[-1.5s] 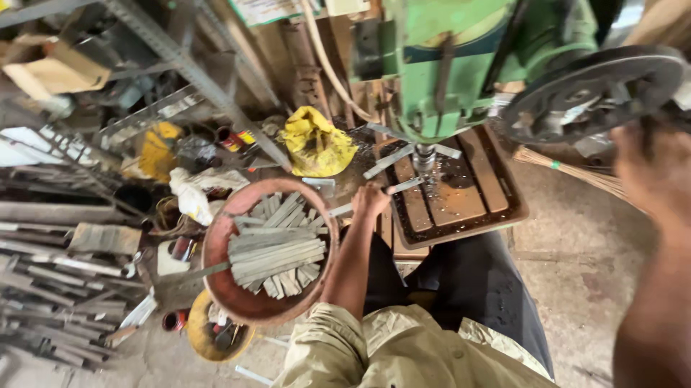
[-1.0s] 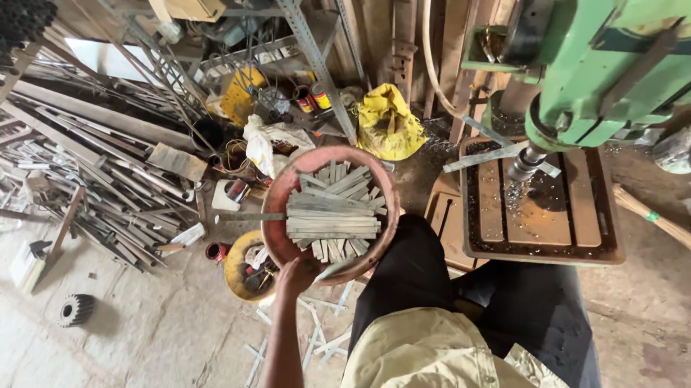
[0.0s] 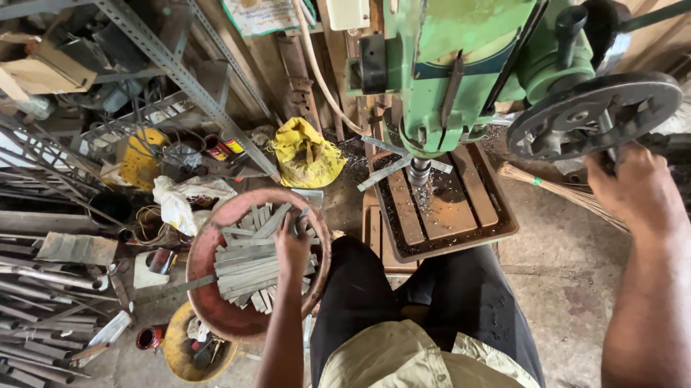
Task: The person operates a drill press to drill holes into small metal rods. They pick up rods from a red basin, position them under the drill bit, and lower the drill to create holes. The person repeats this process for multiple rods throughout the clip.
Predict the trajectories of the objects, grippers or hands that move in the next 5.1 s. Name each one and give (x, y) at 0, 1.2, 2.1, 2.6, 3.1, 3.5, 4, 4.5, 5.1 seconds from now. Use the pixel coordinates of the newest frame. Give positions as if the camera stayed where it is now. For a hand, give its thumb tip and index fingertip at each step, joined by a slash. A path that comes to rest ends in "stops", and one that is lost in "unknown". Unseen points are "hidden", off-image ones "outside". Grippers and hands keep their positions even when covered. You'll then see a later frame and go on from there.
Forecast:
flat grey metal strip: (292, 223) (359, 206) (367, 213) stops
black drill press handwheel: (594, 116) (600, 123) (609, 123) (603, 123) (611, 134) (601, 126) (591, 129) (585, 129) (584, 127)
left hand: (303, 220)/(300, 212) (371, 206)/(369, 199) (377, 205)/(373, 205) (378, 213)/(376, 205) (375, 210)/(369, 208) (379, 208)/(376, 208) (380, 211)/(372, 211) stops
right hand: (589, 159)/(611, 159) (575, 161)/(593, 157) (587, 159)/(598, 161) (585, 151)/(595, 154) (588, 171)/(602, 165) (571, 152)/(590, 145) (573, 139)/(586, 145) (570, 139)/(583, 148) (573, 139)/(583, 141)

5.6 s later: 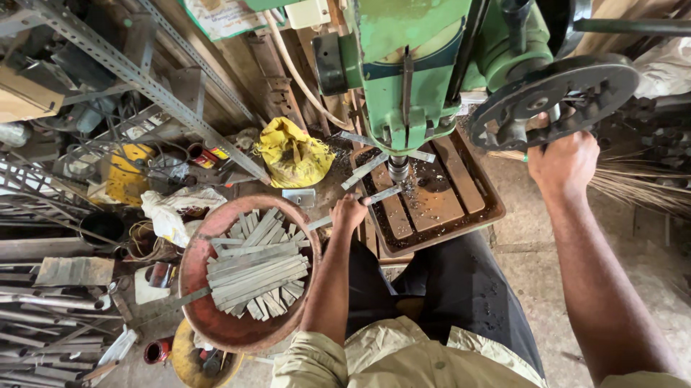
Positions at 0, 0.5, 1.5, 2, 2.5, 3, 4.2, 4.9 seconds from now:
flat grey metal strip: (354, 207) (354, 206) (355, 208) (320, 216) (346, 210) (355, 205) stops
black drill press handwheel: (553, 102) (551, 101) (551, 104) (544, 105) (548, 102) (564, 104) (581, 96) (579, 95)
left hand: (364, 202)/(355, 205) (364, 203)/(356, 204) (369, 199)/(355, 200) (330, 213)/(325, 212) (345, 205)/(329, 203) (348, 209)/(333, 206) (357, 205)/(336, 205) (349, 207)/(334, 209)
right hand: (540, 118)/(551, 121) (541, 117)/(549, 117) (537, 121)/(548, 123) (561, 143)/(581, 143) (562, 140)/(581, 143) (565, 141)/(580, 147) (556, 136)/(571, 139) (567, 138)/(583, 138)

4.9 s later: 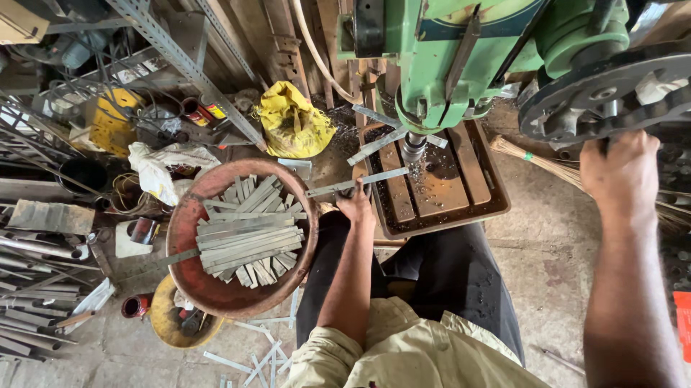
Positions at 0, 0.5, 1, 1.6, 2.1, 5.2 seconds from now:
black drill press handwheel: (615, 95) (610, 96) (610, 102) (607, 103) (605, 103) (589, 95)
left hand: (352, 186)/(335, 186) (350, 188)/(340, 192) (367, 184)/(364, 172) (372, 177)/(356, 176) (372, 178)/(360, 179) (267, 215)/(263, 204)
right hand: (595, 139)/(611, 141) (571, 141)/(601, 141) (580, 138)/(595, 137) (578, 126)/(590, 125) (583, 122)/(588, 120) (592, 139)/(608, 136)

